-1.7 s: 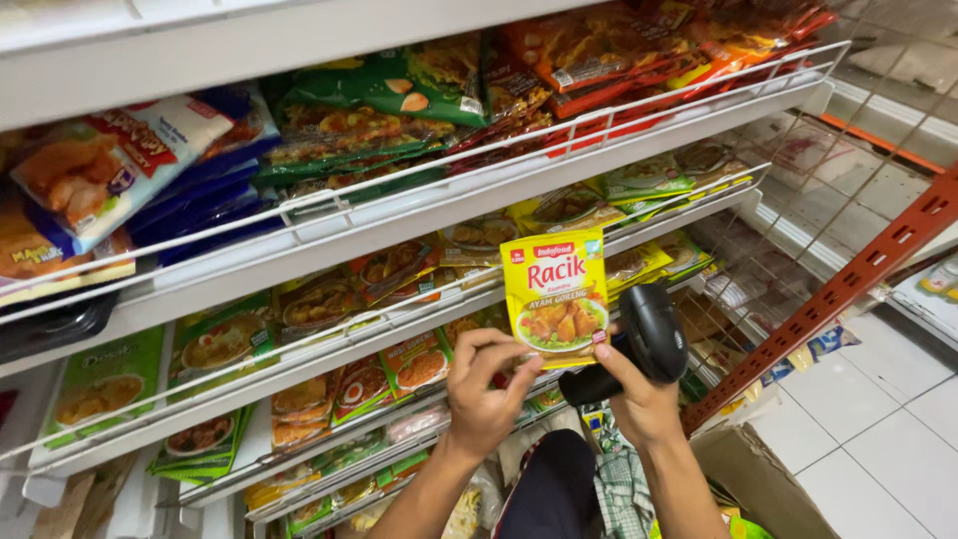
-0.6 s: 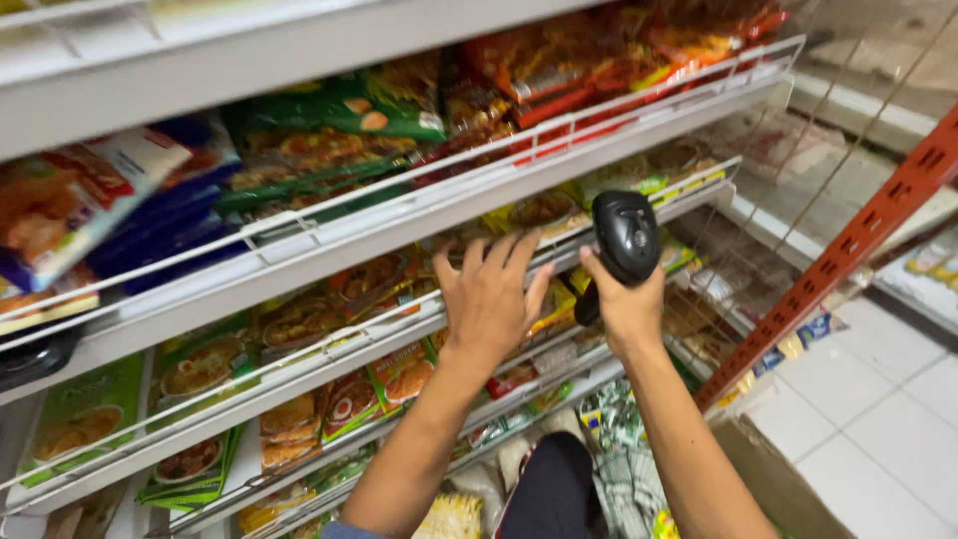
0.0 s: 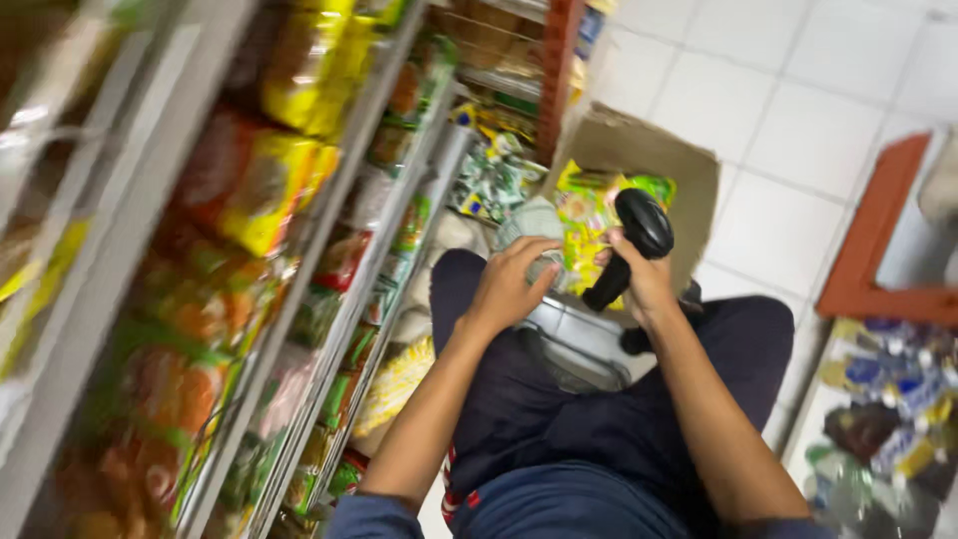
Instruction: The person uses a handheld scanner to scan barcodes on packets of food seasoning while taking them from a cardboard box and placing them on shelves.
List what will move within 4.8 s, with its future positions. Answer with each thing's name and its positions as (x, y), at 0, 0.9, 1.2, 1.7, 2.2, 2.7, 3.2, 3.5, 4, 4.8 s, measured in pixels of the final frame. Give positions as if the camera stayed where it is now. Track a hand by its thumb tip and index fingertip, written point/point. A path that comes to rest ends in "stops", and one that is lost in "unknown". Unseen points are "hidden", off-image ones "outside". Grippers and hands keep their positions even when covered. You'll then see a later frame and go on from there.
black handheld barcode scanner: (639, 228) (608, 252) (604, 246) (590, 228) (587, 221) (620, 238) (621, 239) (606, 245) (578, 262) (628, 328)
green Sajiku soto ayam packets: hidden hidden hidden hidden hidden (587, 235) (592, 250) (524, 279) (508, 298) (569, 333)
yellow-green Racik vegetable soup packet: hidden hidden hidden hidden hidden hidden hidden (518, 242) (484, 258) (558, 320)
left hand: (553, 263)/(554, 242) (570, 252)/(573, 236) (569, 247)/(568, 233) (569, 238)/(569, 224) (572, 236)/(572, 222) (573, 248)/(574, 231) (579, 260)/(596, 220) (509, 256)/(512, 260) (477, 275)/(479, 266) (567, 340)/(570, 339)
right hand: (610, 235)/(614, 224) (594, 253)/(595, 252) (588, 250)/(590, 249) (576, 231)/(592, 231) (573, 226)/(586, 224) (602, 244)/(613, 242) (599, 252)/(609, 244) (573, 260)/(579, 248) (559, 273)/(562, 263) (595, 353)/(606, 311)

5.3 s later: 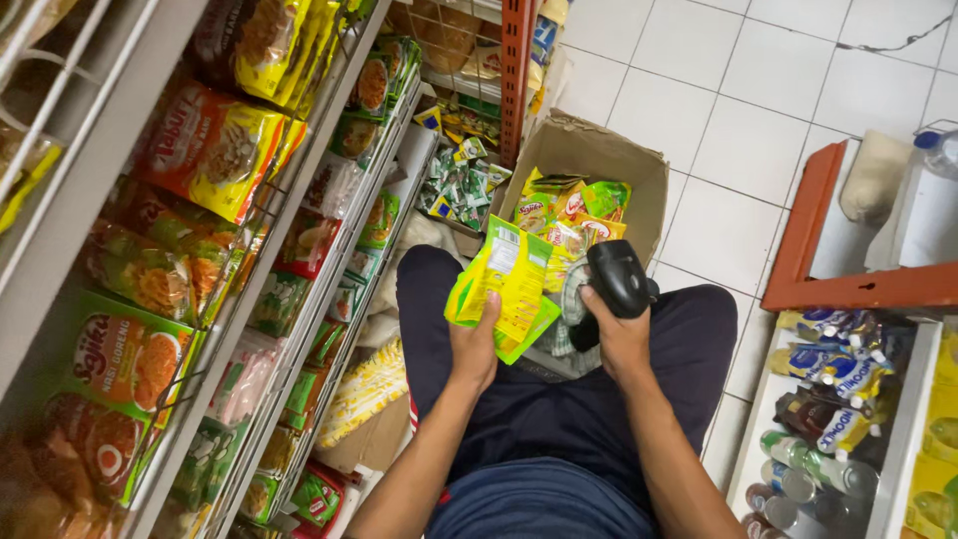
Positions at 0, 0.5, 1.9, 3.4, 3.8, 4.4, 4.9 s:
black handheld barcode scanner: (617, 280) (655, 273) (583, 271) (562, 282) (577, 271) (544, 292) (585, 265)
green Sajiku soto ayam packets: (516, 322) (502, 315) (476, 300) (489, 302) (516, 304) (490, 279) (548, 304)
yellow-green Racik vegetable soup packet: (506, 275) (581, 282) hidden hidden hidden hidden hidden
left hand: (496, 296)/(494, 277) (506, 310)/(503, 289) (457, 298)/(476, 296) (470, 288)/(486, 286) (520, 300)/(521, 296) (498, 278)/(502, 275) (537, 312)/(551, 290)
right hand: (581, 294)/(595, 270) (609, 283)/(637, 251) (557, 291)/(566, 274) (544, 298)/(542, 291) (542, 288)/(558, 270) (528, 320)/(536, 316) (584, 263)/(561, 268)

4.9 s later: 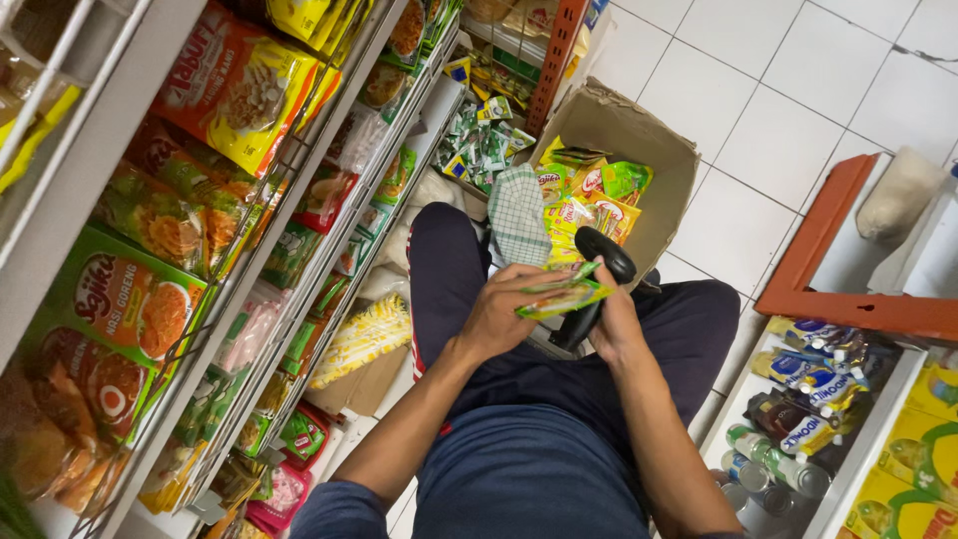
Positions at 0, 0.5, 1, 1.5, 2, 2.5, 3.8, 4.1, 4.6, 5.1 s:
black handheld barcode scanner: (602, 260) (607, 263) (653, 242) (564, 273) (599, 268) (631, 243) (595, 167) (619, 92) outside outside
green Sajiku soto ayam packets: (560, 295) (525, 287) (507, 257) (548, 216) (536, 259) (555, 270) (500, 155) (524, 66) outside outside
yellow-green Racik vegetable soup packet: hidden (556, 243) (579, 249) (515, 245) (531, 266) (508, 238) (439, 179) (433, 114) (415, 91) (434, 43)
left hand: (548, 303)/(567, 284) (520, 284)/(528, 263) (504, 250)/(513, 243) (524, 254)/(524, 246) (521, 267)/(527, 249) (501, 269)/(495, 242) (464, 175)/(459, 163) (435, 113)/(441, 100) (408, 89)/(418, 82) (429, 57)/outside
right hand: (601, 259)/(577, 260) (568, 285)/(582, 265) (611, 260)/(624, 245) (539, 295)/(548, 282) (593, 264)/(575, 273) (586, 271)/(601, 248) (542, 183)/(567, 150) (560, 99)/(565, 69) outside outside

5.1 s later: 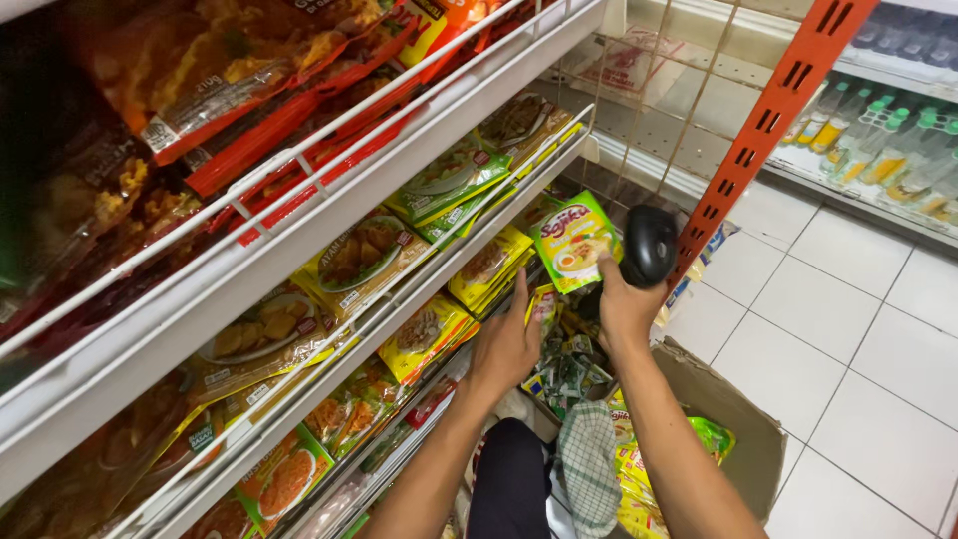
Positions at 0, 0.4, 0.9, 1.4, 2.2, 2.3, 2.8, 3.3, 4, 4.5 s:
black handheld barcode scanner: (648, 247) (629, 227) (620, 235) (584, 228) (622, 385) (616, 411) (632, 432) (616, 277) (568, 197) (576, 231)
green Sajiku soto ayam packets: (576, 241) (559, 233) (555, 228) (524, 220) (524, 220) (524, 220) (524, 220) hidden hidden hidden
yellow-green Racik vegetable soup packet: (542, 310) (543, 308) (539, 296) (543, 295) (532, 377) (531, 399) (531, 400) (489, 252) (470, 221) (468, 222)
left hand: (537, 318)/(513, 269) (537, 316)/(519, 271) (529, 322)/(529, 275) (536, 318)/(525, 271) (515, 370)/(526, 363) (515, 392)/(525, 380) (529, 445)/(508, 393) (468, 372)/(436, 328) (481, 348)/(462, 294) (502, 355)/(476, 303)
right hand: (603, 257)/(623, 251) (577, 238)/(601, 223) (577, 241)/(595, 231) (556, 240)/(569, 232) (593, 405)/(605, 366) (582, 433)/(599, 395) (583, 443)/(612, 400) (555, 294)/(576, 264) (506, 224)/(530, 205) (528, 245)/(553, 226)

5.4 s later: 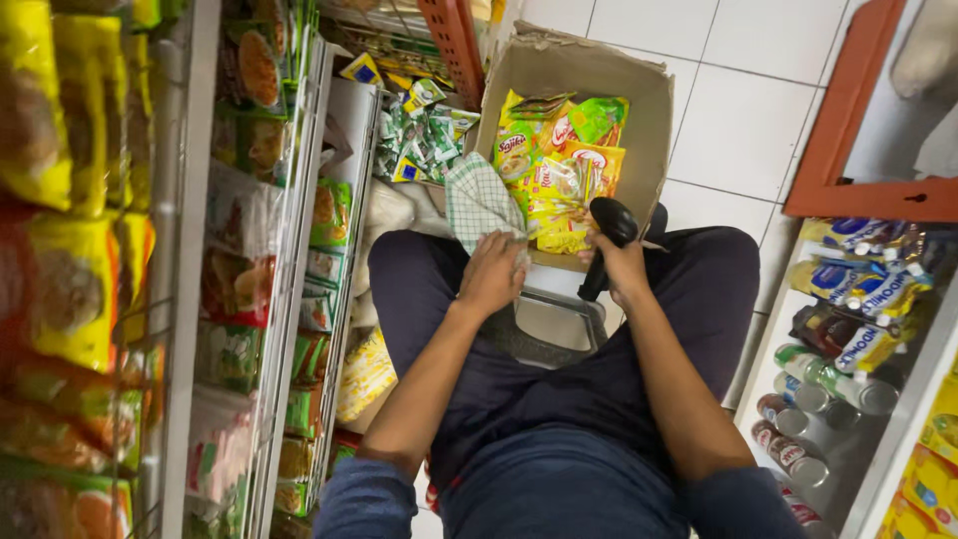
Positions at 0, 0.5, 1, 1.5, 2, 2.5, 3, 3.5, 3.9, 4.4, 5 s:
black handheld barcode scanner: (612, 225) (552, 195) (518, 186) (511, 190) (576, 195) (561, 195) (558, 193) (590, 199) (576, 285) (593, 282) (569, 333)
green Sajiku soto ayam packet: hidden hidden hidden hidden (568, 176) (555, 176) (553, 174) (557, 199) (530, 265) (513, 280) (537, 275)
orange Taburi seasoning packet: hidden hidden hidden hidden (534, 173) (525, 175) (523, 173) (512, 218) (498, 277) (476, 272) (506, 289)
left hand: (523, 269)/(522, 240) (519, 233)/(505, 222) (514, 217)/(507, 204) (512, 211)/(503, 199) (509, 220)/(503, 209) (507, 222)/(502, 212) (507, 223)/(504, 211) (517, 211)/(512, 202) (492, 257)/(517, 246) (509, 300)/(500, 271) (501, 282)/(509, 262)
right hand: (592, 234)/(592, 230) (541, 208)/(543, 210) (508, 195)/(511, 192) (502, 199)/(503, 196) (562, 207)/(569, 207) (552, 210)/(561, 205) (545, 200)/(547, 199) (572, 212)/(569, 208) (561, 315)/(560, 299) (563, 307)/(571, 285) (559, 337)/(574, 310)

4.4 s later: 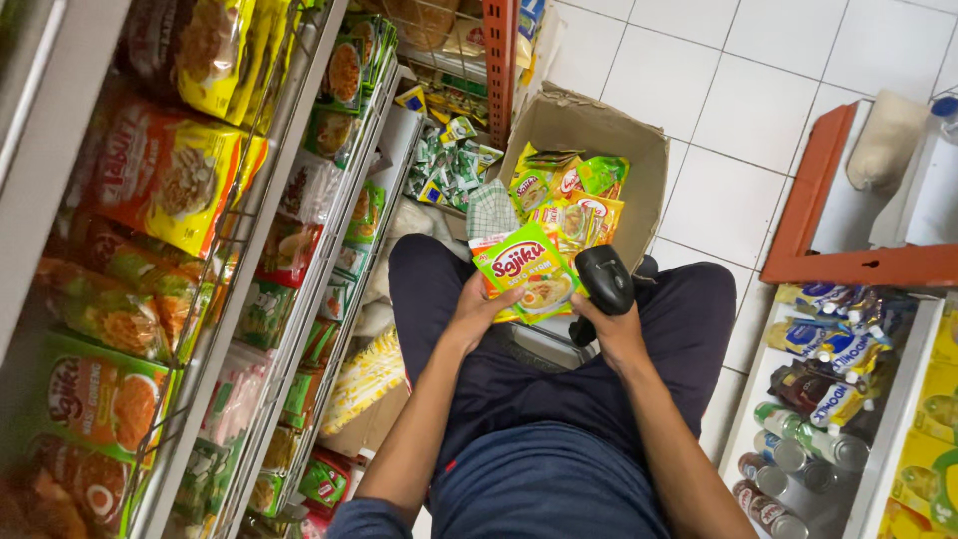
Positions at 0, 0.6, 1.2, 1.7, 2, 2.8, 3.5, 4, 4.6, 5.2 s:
black handheld barcode scanner: (603, 280) (581, 317) (602, 281) (547, 313) (540, 315) (610, 262) (568, 250) (573, 166) (527, 138) outside
green Sajiku soto ayam packet: (527, 273) (554, 257) (510, 238) (514, 236) (513, 239) (543, 244) (489, 234) (464, 167) (429, 116) outside
orange Taburi seasoning packet: (493, 262) (519, 282) (460, 239) (463, 246) (464, 249) (488, 261) (433, 223) (391, 184) (344, 147) (392, 122)
left hand: (522, 290)/(515, 265) (515, 272)/(524, 259) (491, 256)/(486, 231) (497, 257)/(489, 233) (498, 259)/(492, 237) (502, 262)/(494, 246) (475, 236)/(462, 221) (422, 191)/(411, 173) (388, 154)/(374, 142) (392, 135)/(313, 57)
right hand: (573, 302)/(582, 284) (570, 322)/(587, 293) (576, 304)/(585, 301) (536, 343)/(540, 310) (527, 342)/(533, 308) (574, 273)/(590, 264) (536, 272)/(555, 245) (520, 192)/(546, 159) (482, 157)/(493, 126) outside

